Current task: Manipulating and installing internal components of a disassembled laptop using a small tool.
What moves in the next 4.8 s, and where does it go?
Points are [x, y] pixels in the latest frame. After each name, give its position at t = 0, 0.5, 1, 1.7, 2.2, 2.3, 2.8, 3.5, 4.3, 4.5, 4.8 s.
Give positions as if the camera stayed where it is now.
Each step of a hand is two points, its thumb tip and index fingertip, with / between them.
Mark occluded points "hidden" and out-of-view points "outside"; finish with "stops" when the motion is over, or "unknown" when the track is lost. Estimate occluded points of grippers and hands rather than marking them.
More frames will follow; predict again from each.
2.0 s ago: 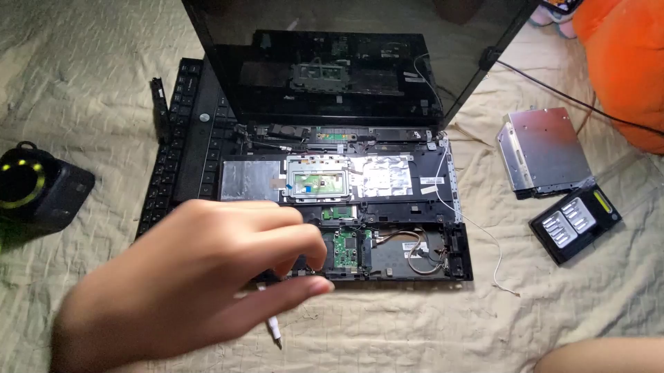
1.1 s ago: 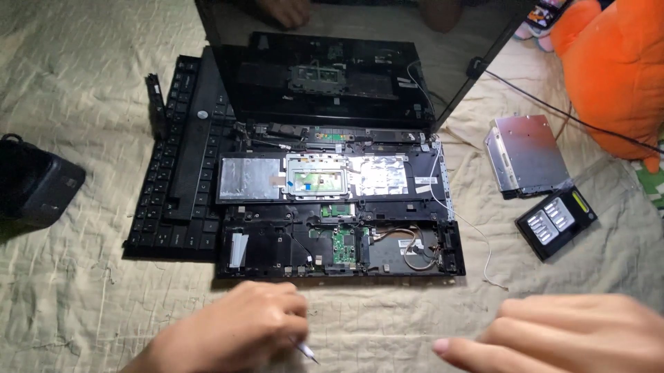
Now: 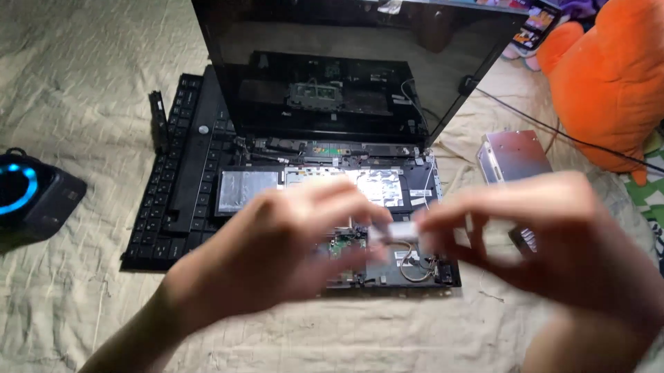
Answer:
small white screwdriver: [399, 232] [355, 172] [352, 165] [349, 158] [345, 160] [345, 161] [346, 161] hidden hidden hidden [471, 143]
left hand: [375, 257]/[375, 227] [354, 178]/[345, 180] [282, 199]/[287, 195] [282, 190]/[276, 193] [281, 192]/[278, 197] [279, 194]/[277, 200] [277, 196]/[277, 204] [279, 206]/[279, 209] [296, 238]/[283, 176] [291, 238]/[280, 184] [271, 235]/[267, 173]
right hand: [441, 263]/[425, 229] [358, 186]/[365, 178] [339, 173]/[347, 170] [344, 158]/[346, 160] [345, 157]/[342, 159] [345, 158]/[342, 160] [345, 157]/[343, 160] [333, 175]/[341, 181] [430, 166]/[445, 150] [434, 162]/[447, 146] [452, 150]/[468, 136]

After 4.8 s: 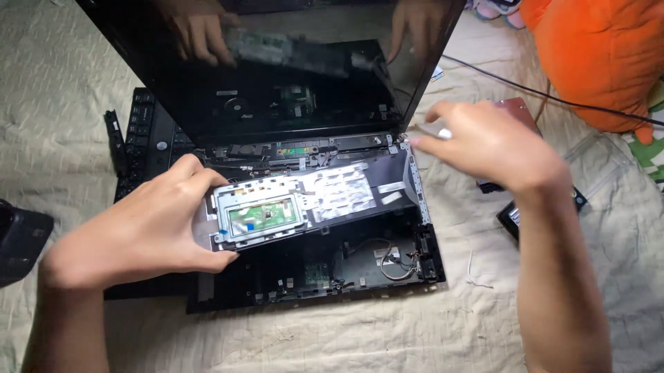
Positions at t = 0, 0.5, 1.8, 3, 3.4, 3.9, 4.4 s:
small white screwdriver: [436, 131] [465, 116] hidden hidden hidden hidden hidden
laptop palm rest panel with touchpad board: [282, 207] [358, 189] [372, 187] stops
left hand: [228, 259]/[220, 191] [319, 226]/[308, 163] [310, 225]/[324, 199] [308, 228]/[317, 211] [308, 227]/[314, 206] [307, 228]/[314, 212] [309, 225]/[315, 213]
right hand: [416, 141]/[436, 120] [448, 121]/[458, 120] [322, 192]/[330, 185] [318, 202]/[320, 195] [314, 191]/[330, 192] [317, 194]/[328, 192] [306, 193]/[328, 195]

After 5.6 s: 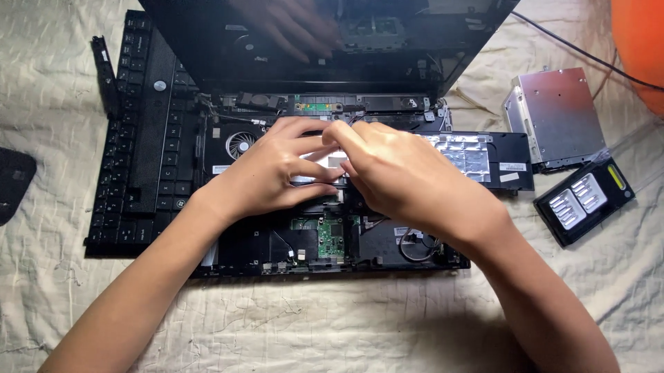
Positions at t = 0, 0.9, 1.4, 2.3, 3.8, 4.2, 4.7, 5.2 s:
small white screwdriver: hidden hidden hidden hidden [537, 30] [561, 50] [477, 143] [468, 178]
left hand: [329, 192]/[334, 184] [331, 186]/[330, 176] [332, 187]/[333, 174] [334, 185]/[333, 174] [328, 173]/[339, 160] [336, 191]/[351, 167] [344, 199]/[360, 152] [348, 188]/[351, 156]
right hand: [352, 167]/[338, 139] [345, 158]/[336, 126] [347, 150]/[335, 102] [422, 80]/[421, 62] [536, 10]/[540, 20] [568, 26]/[558, 22] [463, 132]/[455, 104] [456, 179]/[464, 170]

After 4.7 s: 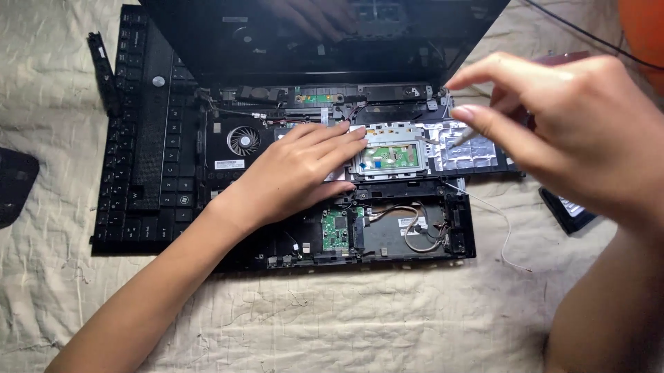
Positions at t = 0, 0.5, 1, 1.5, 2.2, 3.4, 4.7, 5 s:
small white screwdriver: [482, 124] [473, 161] [484, 189] [443, 212] [477, 246] hidden hidden hidden
left hand: [347, 187]/[363, 139] [351, 175]/[353, 142] [345, 173]/[356, 153] [341, 178]/[349, 168] [346, 176]/[354, 156] [344, 174]/[352, 156] [343, 166]/[345, 158] [343, 165]/[345, 158]
right hand: [469, 113]/[459, 85] [461, 163]/[469, 153] [471, 176]/[474, 193] [430, 205]/[436, 206] [455, 252]/[449, 254] [583, 329]/[547, 330] [420, 82]/[417, 77] [414, 86]/[413, 82]

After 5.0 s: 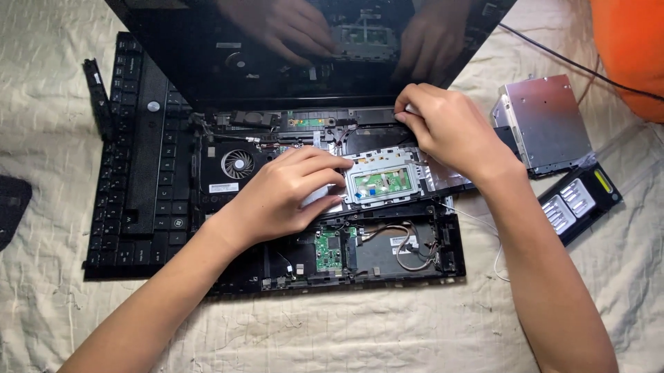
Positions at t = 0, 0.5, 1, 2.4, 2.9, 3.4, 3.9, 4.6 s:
small white screwdriver: hidden hidden hidden [356, 155] [370, 218] [452, 197] [407, 268] [368, 209]
left hand: [339, 193]/[342, 186] [339, 194]/[341, 187] [340, 193]/[341, 187] [334, 180]/[330, 152] [308, 200]/[297, 182] [339, 202]/[335, 187] [334, 199]/[354, 201] [306, 203]/[324, 197]
right hand: [407, 117]/[407, 113] [410, 108]/[411, 109] [402, 115]/[407, 114] [343, 160]/[346, 168] [332, 238]/[311, 196] [411, 186]/[371, 199] [348, 306]/[363, 243] [382, 238]/[398, 211]

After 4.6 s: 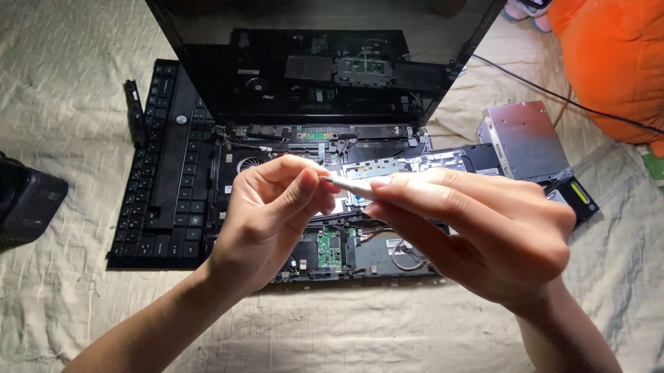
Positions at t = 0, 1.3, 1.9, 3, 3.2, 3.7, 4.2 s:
small white screwdriver: [361, 188] [391, 193] [370, 187] hidden hidden hidden hidden
left hand: [312, 184]/[327, 182] [319, 164]/[337, 153] [330, 197]/[344, 179] [348, 204]/[351, 191] [343, 202]/[349, 195] [343, 204]/[351, 191] [349, 211]/[352, 198]
right hand: [372, 209]/[384, 185] [388, 193]/[394, 191] [364, 191]/[371, 191] [335, 200]/[362, 189] [366, 203]/[357, 188] [335, 190]/[360, 185] [345, 191]/[366, 194]

